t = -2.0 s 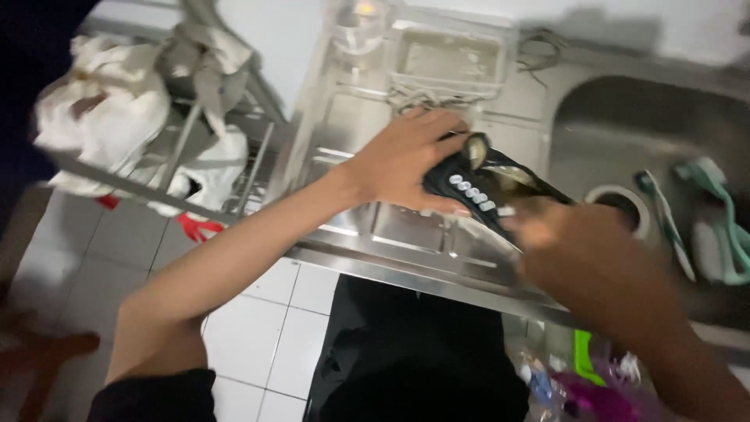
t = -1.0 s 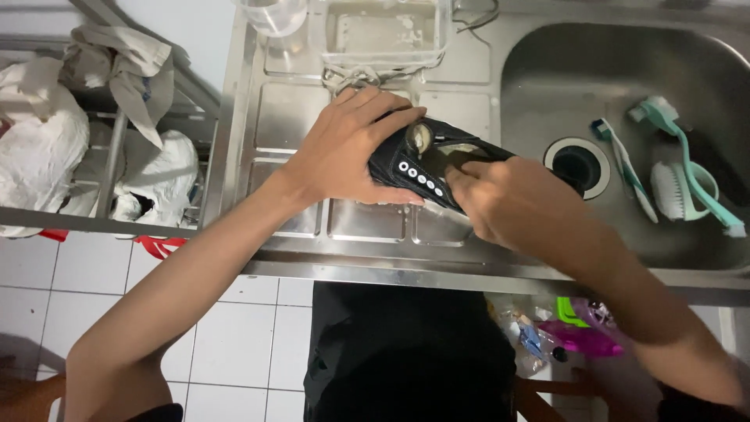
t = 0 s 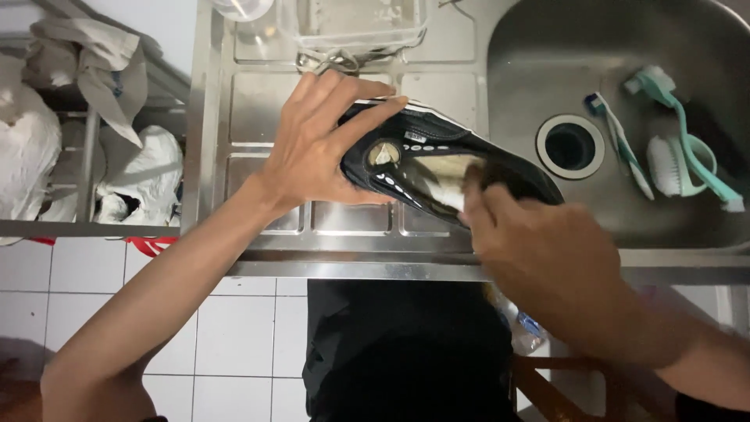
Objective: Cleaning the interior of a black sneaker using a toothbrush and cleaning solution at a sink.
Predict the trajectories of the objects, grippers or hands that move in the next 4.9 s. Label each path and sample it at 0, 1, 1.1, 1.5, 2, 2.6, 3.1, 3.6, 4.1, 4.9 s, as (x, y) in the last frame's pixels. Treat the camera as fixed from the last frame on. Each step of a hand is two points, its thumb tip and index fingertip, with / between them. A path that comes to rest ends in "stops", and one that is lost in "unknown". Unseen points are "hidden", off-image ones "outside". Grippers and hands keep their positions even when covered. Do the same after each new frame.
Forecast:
white and green toothbrush: (464, 202) (436, 186) (450, 174) (455, 188) (481, 151) (469, 140) (481, 135) (492, 110) (479, 121) (483, 102)
left hand: (407, 204)/(402, 101) (413, 203)/(402, 98) (412, 204)/(402, 98) (412, 196)/(398, 97) (416, 193)/(403, 103) (417, 196)/(400, 98) (403, 197)/(398, 97) (400, 190)/(403, 129) (390, 190)/(404, 138) (403, 105)/(432, 92)
right hand: (492, 207)/(480, 173) (454, 202)/(445, 187) (456, 188)/(452, 173) (502, 200)/(471, 186) (515, 181)/(492, 160) (490, 160)/(495, 163) (488, 156)/(488, 151) (502, 73)/(533, 105) (497, 78)/(527, 119) (513, 68)/(515, 95)

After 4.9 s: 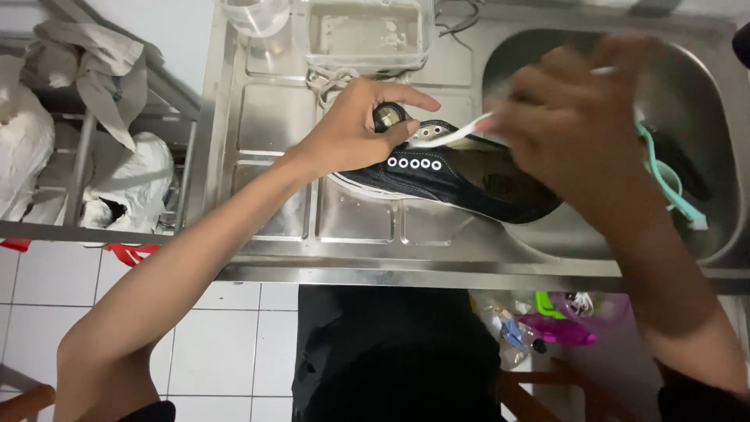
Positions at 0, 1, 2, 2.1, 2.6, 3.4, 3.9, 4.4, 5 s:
white and green toothbrush: (483, 122) (513, 102) (506, 108) (497, 111) (512, 103) (505, 102) (495, 115) (488, 114) (501, 117)
right hand: (510, 93)/(511, 117) (516, 94)/(528, 102) (514, 101)/(526, 97) (513, 102)/(522, 90) (520, 98)/(531, 91) (511, 90)/(525, 90) (496, 111)/(511, 101) (500, 105)/(512, 103) (505, 114)/(522, 115)

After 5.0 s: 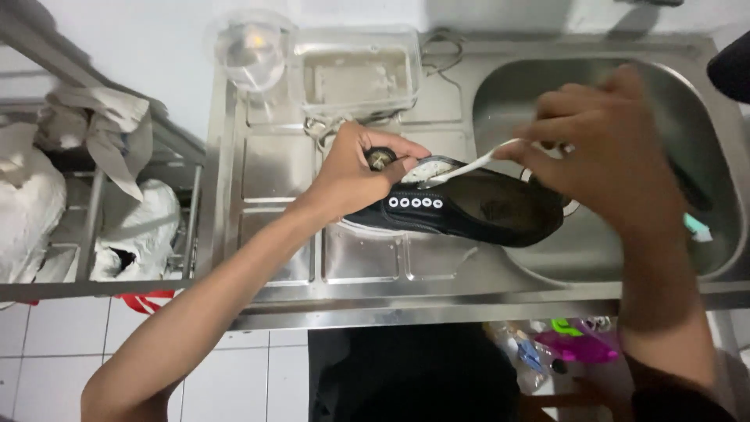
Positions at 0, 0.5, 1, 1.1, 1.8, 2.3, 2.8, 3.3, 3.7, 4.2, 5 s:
black canvas sneaker: (445, 204) (444, 201) (443, 198) (445, 190) stops
white and green toothbrush: (492, 156) (478, 139) (472, 142) (485, 135) (472, 148) (477, 135) (490, 129) (488, 133) (480, 145) (481, 142) (498, 143)
left hand: (413, 159)/(431, 156) (410, 156)/(429, 152) (406, 152)/(425, 144) (406, 149)/(422, 139) (406, 150)/(423, 141) stops
right hand: (495, 153)/(512, 153) (457, 143)/(489, 124) (464, 144)/(498, 130) (483, 137)/(512, 120) (474, 145)/(494, 144) (486, 133)/(494, 116) (495, 133)/(514, 109) (488, 139)/(499, 111) (481, 141)/(507, 126) (490, 143)/(513, 126) (490, 152)/(513, 135)

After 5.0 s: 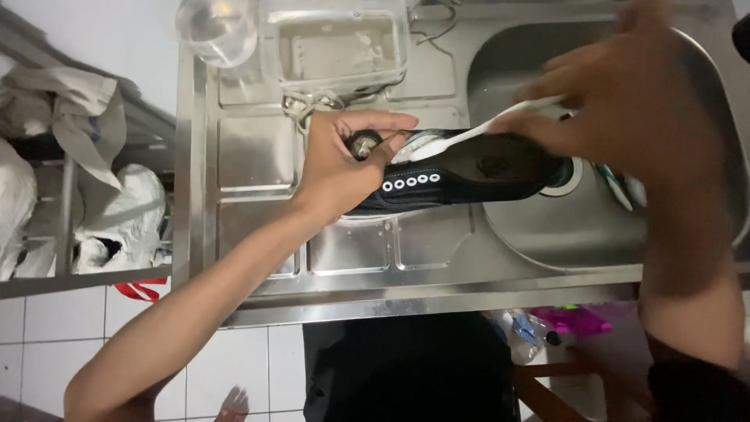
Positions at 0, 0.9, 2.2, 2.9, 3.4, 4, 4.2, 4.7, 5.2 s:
black canvas sneaker: (441, 173) (443, 173) (439, 175) (442, 170) (440, 173) (450, 167) (451, 165) (418, 184) (396, 204)
white and green toothbrush: (495, 121) (471, 130) (468, 134) (477, 120) (476, 133) (517, 71) (495, 68) (423, 138) (434, 162)
left hand: (399, 136)/(416, 123) (400, 138)/(417, 123) (400, 135)/(417, 128) (397, 129)/(414, 111) (389, 119)/(411, 108) (429, 179)/(424, 129) (435, 212)/(439, 162) (376, 179)/(373, 199) (350, 219)/(356, 209)
right hand: (485, 131)/(511, 111) (459, 144)/(502, 130) (459, 137)/(503, 127) (475, 125)/(511, 105) (474, 134)/(528, 132) (524, 95)/(537, 50) (512, 89)/(511, 67) (465, 170)/(441, 179) (460, 209)/(456, 238)

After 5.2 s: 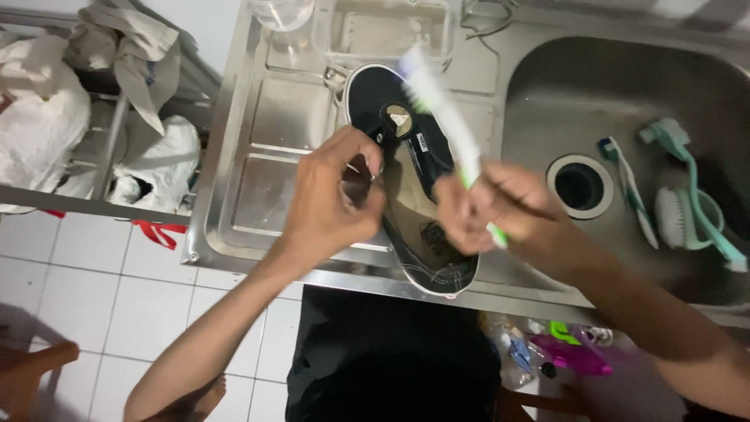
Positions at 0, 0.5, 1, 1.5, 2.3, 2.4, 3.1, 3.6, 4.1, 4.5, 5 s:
black canvas sneaker: (412, 182) (424, 204) (430, 189) (426, 185) (425, 181) (428, 179) (433, 183) (437, 186) stops
white and green toothbrush: (457, 141) (512, 97) (429, 154) (507, 78) (513, 117) (494, 124) (497, 143) (500, 143) (496, 145) (520, 144) (538, 128)
left hand: (366, 188)/(373, 178) (421, 162)/(428, 130) (435, 132)/(449, 109) (447, 169)/(439, 151) (430, 119)/(449, 120) (424, 124)/(451, 113) (420, 140)/(466, 116) (426, 160)/(471, 122) (421, 162)/(471, 123) (422, 165)/(473, 127) (434, 132)/(459, 107)
right hand: (473, 191)/(464, 220) (445, 156)/(473, 138) (445, 178)/(444, 184) (522, 96)/(507, 113) (525, 102)/(532, 104) (507, 109)/(516, 110) (497, 142)/(509, 127) (498, 141)/(506, 136) (494, 146)/(506, 133) (514, 142)/(528, 129) (541, 130)/(544, 121)

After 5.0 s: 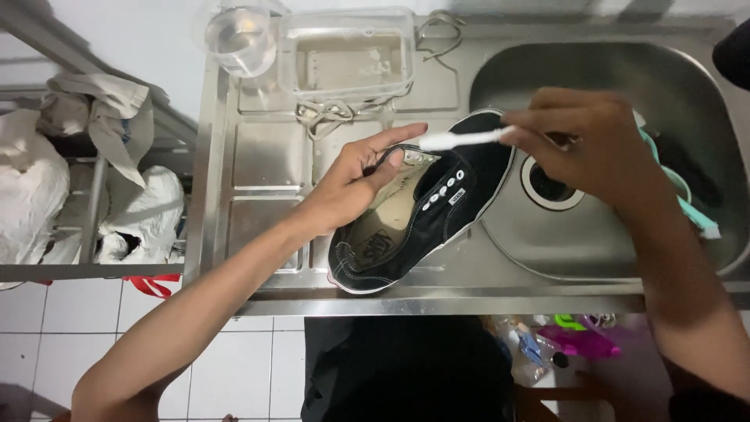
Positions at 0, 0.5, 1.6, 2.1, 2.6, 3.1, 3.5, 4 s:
black canvas sneaker: (420, 204) (399, 187) (405, 186) (410, 188) (407, 191) (407, 184) (409, 188) (411, 191)
white and green toothbrush: (499, 135) (472, 133) (464, 137) (461, 143) (479, 146) (451, 145) (473, 151) (460, 152)
left hand: (404, 153)/(424, 126) (389, 129)/(413, 126) (375, 130)/(402, 125) (377, 146)/(356, 171) (380, 131)/(412, 128) stops
right hand: (502, 136)/(504, 128) (481, 126)/(479, 128) (487, 140)/(460, 129) (488, 143)/(452, 121) (512, 144)/(465, 132) (492, 149)/(442, 126) (526, 145)/(458, 127) (513, 151)/(455, 128)

